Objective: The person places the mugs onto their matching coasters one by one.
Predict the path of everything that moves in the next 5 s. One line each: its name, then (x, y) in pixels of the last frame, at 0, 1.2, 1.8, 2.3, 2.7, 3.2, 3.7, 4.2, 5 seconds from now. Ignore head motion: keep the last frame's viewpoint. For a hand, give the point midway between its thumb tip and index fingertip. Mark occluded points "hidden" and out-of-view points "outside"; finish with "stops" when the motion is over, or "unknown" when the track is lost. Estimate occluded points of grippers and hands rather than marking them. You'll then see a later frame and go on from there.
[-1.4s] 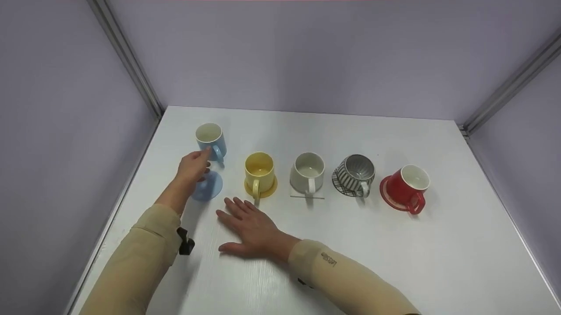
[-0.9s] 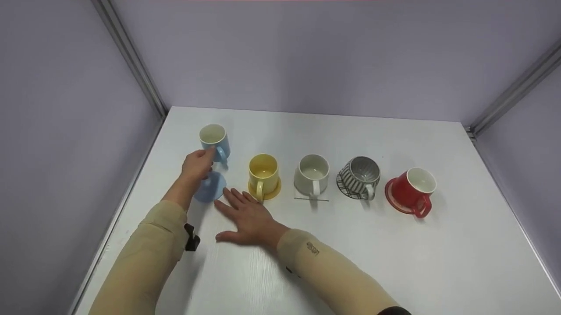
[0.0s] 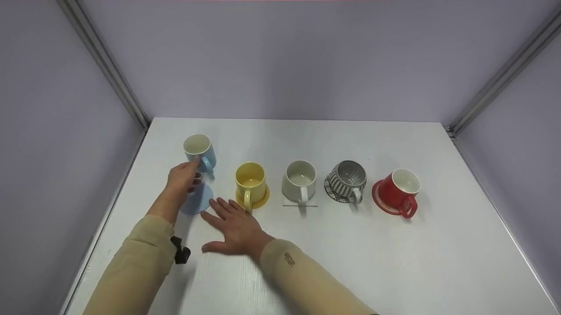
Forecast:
light blue mug: (200, 153) (200, 152) (198, 155) (195, 156) (195, 156) (195, 156) (198, 155) (199, 154) (194, 163)
left hand: (194, 162) (207, 162) (196, 166) (191, 173) (191, 173) (190, 171) (192, 169) (192, 167) (188, 176)

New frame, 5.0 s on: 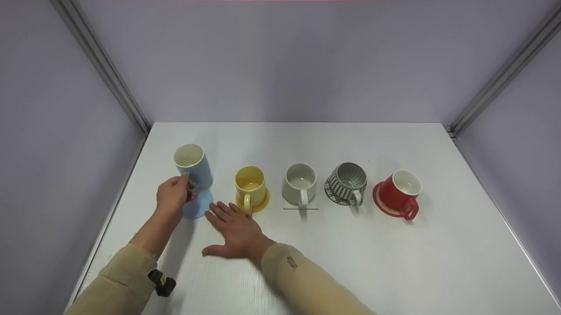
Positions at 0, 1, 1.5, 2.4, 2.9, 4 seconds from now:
light blue mug: (194, 167) (191, 177) (190, 182) (189, 188) (187, 191) (188, 193)
left hand: (187, 180) (185, 191) (183, 197) (183, 205) (181, 207) (182, 210)

